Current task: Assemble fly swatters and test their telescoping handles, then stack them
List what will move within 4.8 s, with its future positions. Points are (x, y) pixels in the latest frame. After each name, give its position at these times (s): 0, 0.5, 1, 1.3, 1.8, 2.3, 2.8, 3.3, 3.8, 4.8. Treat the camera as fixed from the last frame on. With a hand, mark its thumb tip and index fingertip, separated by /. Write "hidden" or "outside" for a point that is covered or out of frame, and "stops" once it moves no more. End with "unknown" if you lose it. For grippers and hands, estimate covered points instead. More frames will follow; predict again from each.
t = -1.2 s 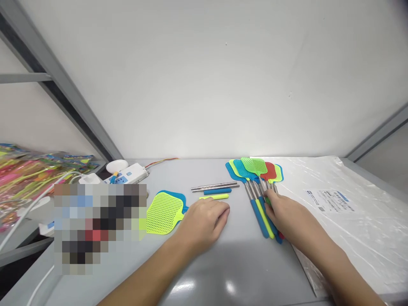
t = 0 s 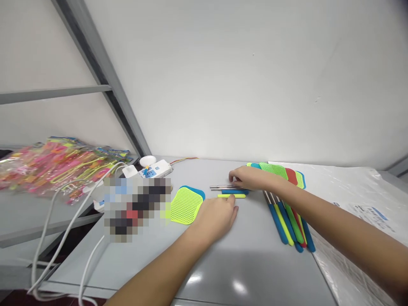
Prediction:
yellow handle grip: (232, 196) (231, 196) (233, 202) (238, 225) (228, 224) (230, 222) (225, 229) (208, 236) (153, 305) (201, 231)
telescoping metal rod: (226, 185) (234, 162) (294, 173) (287, 198) (266, 209) (237, 203) (227, 234) (204, 230) (130, 252) (173, 196)
left hand: (236, 207)/(231, 206) (225, 204)/(221, 197) (239, 206)/(239, 206) (244, 232)/(245, 227) (233, 234)/(236, 226) (231, 232)/(235, 229) (224, 239)/(232, 240) (206, 247)/(215, 253) (140, 260)/(157, 267) (182, 198)/(194, 209)
right hand: (235, 182)/(233, 184) (239, 169)/(238, 167) (279, 171)/(280, 170) (270, 192)/(268, 187) (253, 204)/(250, 200) (232, 219)/(226, 222) (223, 175)/(247, 210) (202, 186)/(215, 227) (171, 223)/(178, 201) (195, 206)/(195, 208)

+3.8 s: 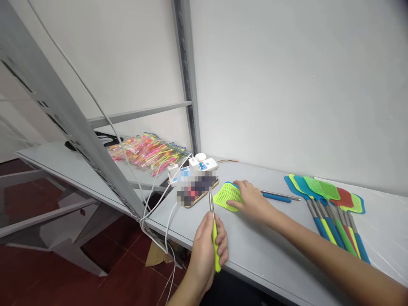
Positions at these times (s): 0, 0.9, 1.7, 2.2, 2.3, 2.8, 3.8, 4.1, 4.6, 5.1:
yellow mesh swatter head: (227, 196) (232, 186) (317, 188) (314, 189) (315, 189) (330, 186) (375, 259) outside outside hidden
yellow handle grip: (216, 248) (253, 211) hidden hidden hidden hidden outside outside hidden hidden
telescoping metal rod: (212, 204) (241, 175) (290, 219) (291, 219) (291, 219) (303, 222) outside outside outside outside
left hand: (214, 213)/(220, 224) (242, 181)/(252, 190) (286, 227)/(294, 240) (287, 227)/(295, 240) (287, 227)/(295, 241) (303, 229)/(303, 247) (363, 302)/outside outside outside (321, 297)/outside
right hand: (227, 199)/(230, 187) (247, 192)/(246, 193) (321, 189)/(315, 201) (317, 194)/(322, 222) (318, 194)/(324, 222) (331, 196)/(346, 226) (365, 284)/outside outside outside outside

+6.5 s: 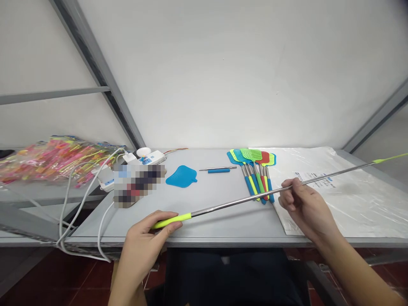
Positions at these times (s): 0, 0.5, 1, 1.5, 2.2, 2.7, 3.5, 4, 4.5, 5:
yellow mesh swatter head: (395, 157) (378, 167) (387, 168) outside outside outside outside (376, 169) (312, 191) (309, 172)
yellow handle grip: (172, 221) (172, 219) (172, 207) (185, 192) (137, 206) (141, 203) (195, 208) (197, 207) (207, 213) (208, 211)
telescoping metal rod: (282, 189) (270, 195) (266, 192) (290, 181) (284, 194) (288, 193) (297, 196) (270, 191) (242, 205) (241, 199)
left hand: (179, 221)/(175, 217) (172, 214)/(169, 218) (179, 203)/(172, 200) (237, 188)/(226, 196) (194, 205)/(188, 211) (193, 202)/(191, 202) (199, 210)/(190, 212) (200, 209)/(192, 213) (209, 216)/(203, 221) (208, 212)/(203, 221)
right hand: (292, 181)/(282, 187) (276, 187)/(265, 189) (282, 184)/(271, 189) (336, 169)/(320, 174) (308, 187)/(295, 191) (318, 186)/(305, 187) (279, 196)/(272, 198) (335, 171)/(323, 175) (272, 197)/(261, 195) (304, 186)/(303, 190)

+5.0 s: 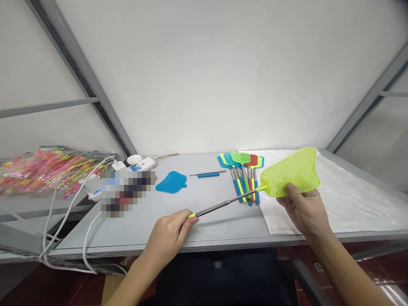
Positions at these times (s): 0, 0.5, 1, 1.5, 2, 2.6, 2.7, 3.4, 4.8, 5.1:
yellow mesh swatter head: (293, 173) (261, 180) (246, 137) (243, 158) stops
yellow handle grip: (191, 216) (207, 208) (245, 186) (253, 174) (247, 184) stops
telescoping metal rod: (226, 202) (222, 201) (246, 161) (251, 166) (245, 170) stops
blue handle grip: (208, 174) (208, 174) (208, 174) (208, 174) (208, 174) (208, 174) (201, 180) hidden (205, 215) (204, 213)
telescoping metal rod: (208, 173) (208, 173) (208, 173) (208, 173) (208, 173) (203, 175) (202, 177) (205, 174) (231, 176) (218, 184)
left hand: (194, 217)/(190, 226) (210, 207)/(207, 219) (249, 168)/(254, 175) (208, 184)/(209, 190) (202, 188)/(201, 194) (196, 184)/(197, 186) (197, 185)/(196, 189) (204, 178)/(204, 176) (203, 211)/(210, 219) (201, 211)/(208, 218)
right hand: (279, 187)/(281, 192) (257, 192)/(255, 192) (244, 184)/(247, 188) (251, 176)/(254, 173) (245, 178)/(248, 176) (203, 174)/(205, 172) (203, 178)/(205, 175) (187, 159)/(199, 172) (225, 164)/(221, 182) (205, 174)/(201, 177)

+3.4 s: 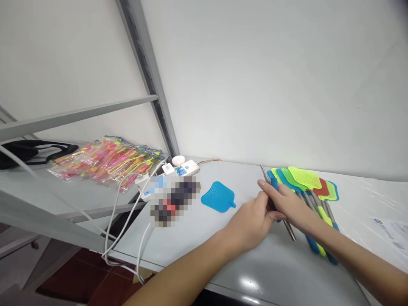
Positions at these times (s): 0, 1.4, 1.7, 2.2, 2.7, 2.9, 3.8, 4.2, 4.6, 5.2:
blue mesh swatter head: (218, 196) (218, 196) (218, 196) (218, 196) (218, 196) (218, 196) (218, 198) (225, 186) (302, 158) (317, 175)
blue handle grip: hidden (274, 259) (270, 254) (270, 252) (253, 244) (250, 243) (222, 261) (209, 269) (224, 260) (243, 248)
telescoping metal rod: (278, 203) (355, 236) (305, 227) (303, 238) (274, 228) (270, 231) (217, 205) (216, 205) (274, 175) (291, 203)
left hand: (282, 213)/(277, 206) (288, 266)/(291, 276) (282, 263)/(287, 273) (274, 264)/(276, 278) (255, 254)/(255, 266) (250, 249)/(252, 265) (216, 219)/(221, 229) (219, 218)/(222, 229) (276, 185)/(276, 196) (294, 207)/(294, 218)
right hand: (258, 181)/(273, 201) (366, 224)/(349, 249) (307, 222)/(292, 219) (329, 203)/(314, 233) (282, 200)/(275, 224) (285, 196)/(278, 214) (218, 182)/(221, 179) (224, 187)/(227, 184) (319, 151)/(321, 163) (325, 177)/(325, 192)

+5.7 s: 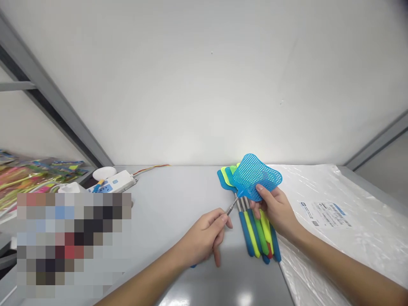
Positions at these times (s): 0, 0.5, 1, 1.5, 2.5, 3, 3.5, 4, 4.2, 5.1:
blue mesh swatter head: (255, 177) (255, 181) (263, 188) (261, 191) (258, 184) (254, 185) (253, 184) (251, 187) (256, 188) (259, 188)
blue handle grip: (194, 265) (193, 264) (192, 263) (194, 263) (178, 282) (174, 283) (176, 273) (176, 284) (179, 291) (183, 299)
telescoping metal rod: (231, 207) (233, 213) (236, 216) (229, 226) (224, 223) (223, 221) (224, 219) (220, 221) (226, 225) (233, 223)
left hand: (227, 215)/(231, 229) (227, 221)/(232, 235) (230, 221)/(238, 235) (229, 224)/(235, 244) (223, 221)/(223, 242) (221, 219)/(222, 241) (222, 218)/(226, 237) (229, 225)/(216, 234) (232, 227)/(225, 240) (232, 226)/(233, 246)
right hand: (256, 184)/(253, 204) (257, 187)/(257, 207) (256, 196)/(268, 225) (255, 202)/(269, 231) (250, 198)/(265, 224) (245, 199)/(262, 229) (247, 197)/(260, 224) (251, 207)/(244, 215) (247, 201)/(252, 227) (243, 204)/(267, 229)

